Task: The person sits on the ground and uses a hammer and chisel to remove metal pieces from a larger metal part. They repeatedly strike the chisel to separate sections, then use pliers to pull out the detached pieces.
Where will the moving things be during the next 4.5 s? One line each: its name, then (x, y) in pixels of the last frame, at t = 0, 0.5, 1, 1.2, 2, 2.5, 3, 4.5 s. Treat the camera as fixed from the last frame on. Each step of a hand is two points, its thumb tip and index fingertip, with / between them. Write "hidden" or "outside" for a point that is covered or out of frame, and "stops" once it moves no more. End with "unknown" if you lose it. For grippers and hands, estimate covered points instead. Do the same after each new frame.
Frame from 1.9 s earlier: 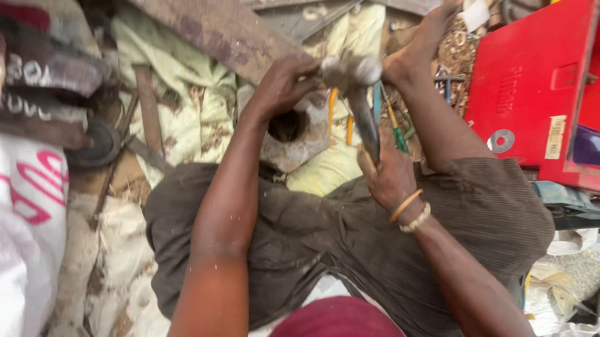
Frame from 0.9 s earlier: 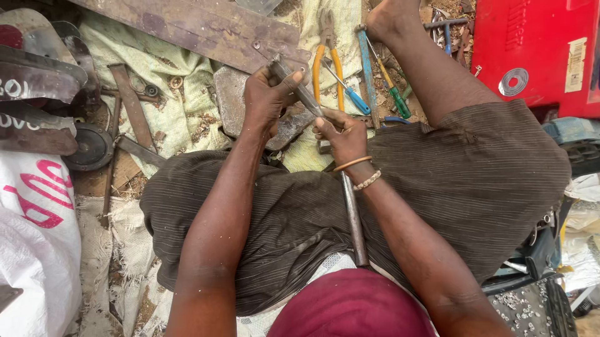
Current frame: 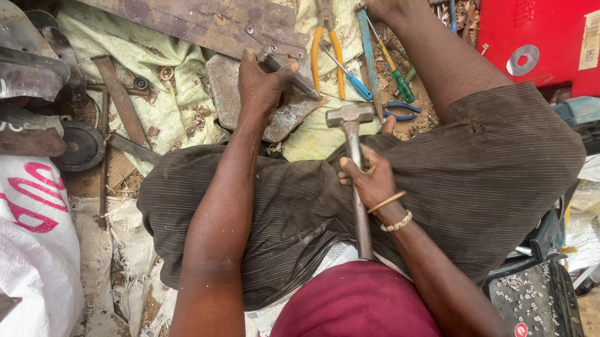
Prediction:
steel hammer: (356, 168) (364, 161) (350, 188) stops
pointed steel chisel: (290, 74) (280, 61) (192, 101) (160, 116) stops
long brown fan blade with white bracket: (195, 17) (195, 17) (195, 17) (170, 22) (181, 14) (160, 2) (249, 63) (224, 48)
pale blue triangular bracket piece: (277, 39) (277, 39) (277, 39) (256, 47) (317, 14) (384, 148) (275, 321) hidden
left hand: (295, 64)/(271, 53) (281, 53)/(256, 41) (170, 82)/(162, 80) (230, 61)/(203, 29) (279, 71)/(261, 31) (266, 24)/(263, 25) (248, 132)/(245, 120) (257, 101)/(257, 109)
right hand: (343, 160)/(350, 145) (350, 160)/(360, 139) (328, 81)/(321, 56) (310, 66)/(292, 53) (359, 21)/(350, 28) (408, 142)/(392, 146) (324, 184)/(318, 168) (472, 279)/(481, 276)

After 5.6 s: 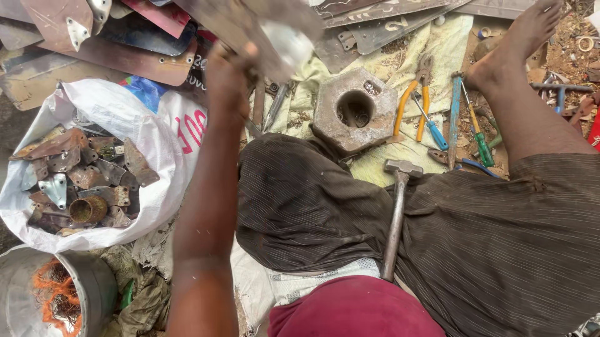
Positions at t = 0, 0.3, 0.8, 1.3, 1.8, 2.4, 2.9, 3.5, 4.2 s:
steel hammer: (397, 208) (397, 208) (397, 208) (397, 208) (397, 208) (400, 182) (400, 181) (365, 134) (379, 131)
long rusty fan blade with jagged end: hidden outside outside (309, 25) (314, 23) (309, 56) (309, 67) (312, 61) (314, 64)
left hand: (256, 47)/(246, 43) outside outside (309, 1)/outside (278, 38)/(268, 41) (307, 60)/(285, 58) (314, 79)/(288, 65) (315, 78)/(288, 68) (318, 80)/(290, 69)
right hand: (449, 56)/(478, 33) (456, 25)/outside (468, 11)/outside (478, 73)/(495, 62) (414, 55)/(431, 47) (388, 168)/(410, 154) (388, 176)/(383, 176) (360, 162)/(369, 156) (383, 171)/(392, 175)

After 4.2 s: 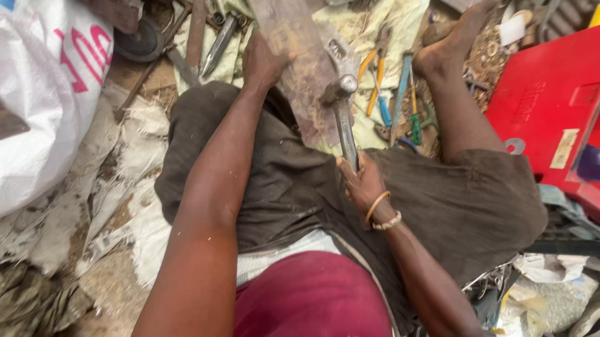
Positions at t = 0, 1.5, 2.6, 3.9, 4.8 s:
steel hammer: (346, 133) (547, 160) (344, 136) (350, 142) (553, 155)
left hand: (296, 64)/(265, 41) (294, 58)/(269, 42) (292, 55)/(263, 34) (279, 44)/(246, 22) (273, 37)/(253, 24)
right hand: (348, 172)/(353, 177) (449, 151)/(442, 150) (346, 154)/(352, 164) (349, 169)/(353, 177) (466, 132)/(473, 145)

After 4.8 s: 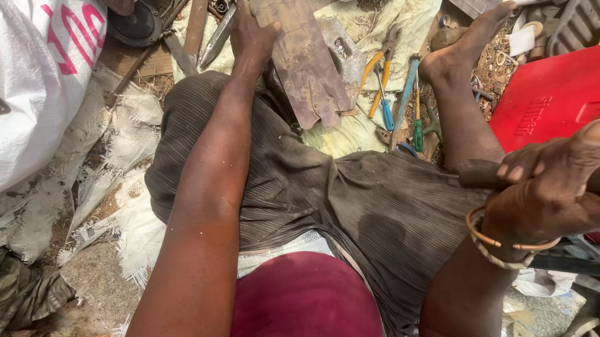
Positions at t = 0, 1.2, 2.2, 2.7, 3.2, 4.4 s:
steel hammer: (577, 180) (376, 163) (590, 180) (479, 104) (412, 145) (360, 172)
long rusty fan blade with jagged end: (292, 33) (300, 23) (296, 29) (292, 26) (297, 31) (288, 11)
left hand: (279, 23)/(258, 7) (282, 23)/(256, 5) (283, 35)/(265, 30) (282, 39)/(261, 26) (286, 31)/(263, 15) (276, 16)/(257, 18)
right hand: (484, 146)/(488, 159) (353, 183)/(363, 189) (517, 158)/(523, 163) (427, 162)/(441, 168) (379, 172)/(388, 178) (339, 190)/(346, 196)

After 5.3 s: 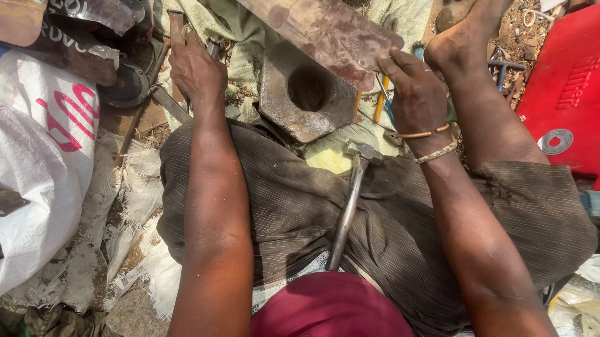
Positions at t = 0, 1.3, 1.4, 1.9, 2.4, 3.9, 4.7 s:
steel hammer: (352, 195) (352, 195) (352, 195) (352, 195) (352, 199) (588, 128) (417, 57)
pointed steel chisel: (212, 54) outside outside outside (330, 10) (348, 22) (354, 27)
long rusty fan blade with jagged end: (314, 23) (289, 8) (283, 8) (262, 6) stops
left hand: (200, 63)/(184, 34) (241, 3)/outside (246, 4)/outside (320, 10)/outside (342, 25)/(340, 2) (347, 43)/(352, 23) (350, 48)/(358, 27)
right hand: (389, 84)/(376, 70) (318, 93)/(328, 57) (324, 95)/(341, 57) (316, 95)/(328, 60) (346, 175)/(358, 160) (484, 75)/(540, 38) (423, 58)/(443, 30)

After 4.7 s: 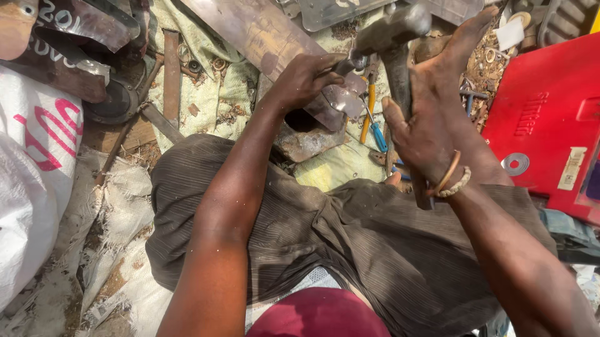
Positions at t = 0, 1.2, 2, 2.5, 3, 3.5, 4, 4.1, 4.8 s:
steel hammer: (401, 94) (349, 228) (354, 224) stops
pointed steel chisel: (347, 67) (296, 50) (279, 50) (280, 46) (273, 41) (291, 30) (321, 37) (333, 43) (351, 49)
long rusty fan blade with jagged end: (262, 39) (262, 39) (247, 38) (277, 43) (277, 43) (280, 21) (262, 34) (262, 31) (265, 30)
left hand: (338, 81)/(346, 62) (299, 40)/(296, 44) (285, 35)/(283, 44) (284, 36)/(281, 42) (277, 32)/(277, 39) (285, 13)/(286, 16) (331, 38)/(326, 23) (348, 54)/(341, 41) (357, 68)/(351, 46)
right hand: (408, 98)/(426, 74) (351, 168)/(357, 159) (347, 84)/(350, 88) (540, 317)/outside (526, 295)/(526, 296) (384, 72)/(384, 74) (346, 112)/(352, 95) (345, 113)/(351, 97) (346, 107)/(352, 91)

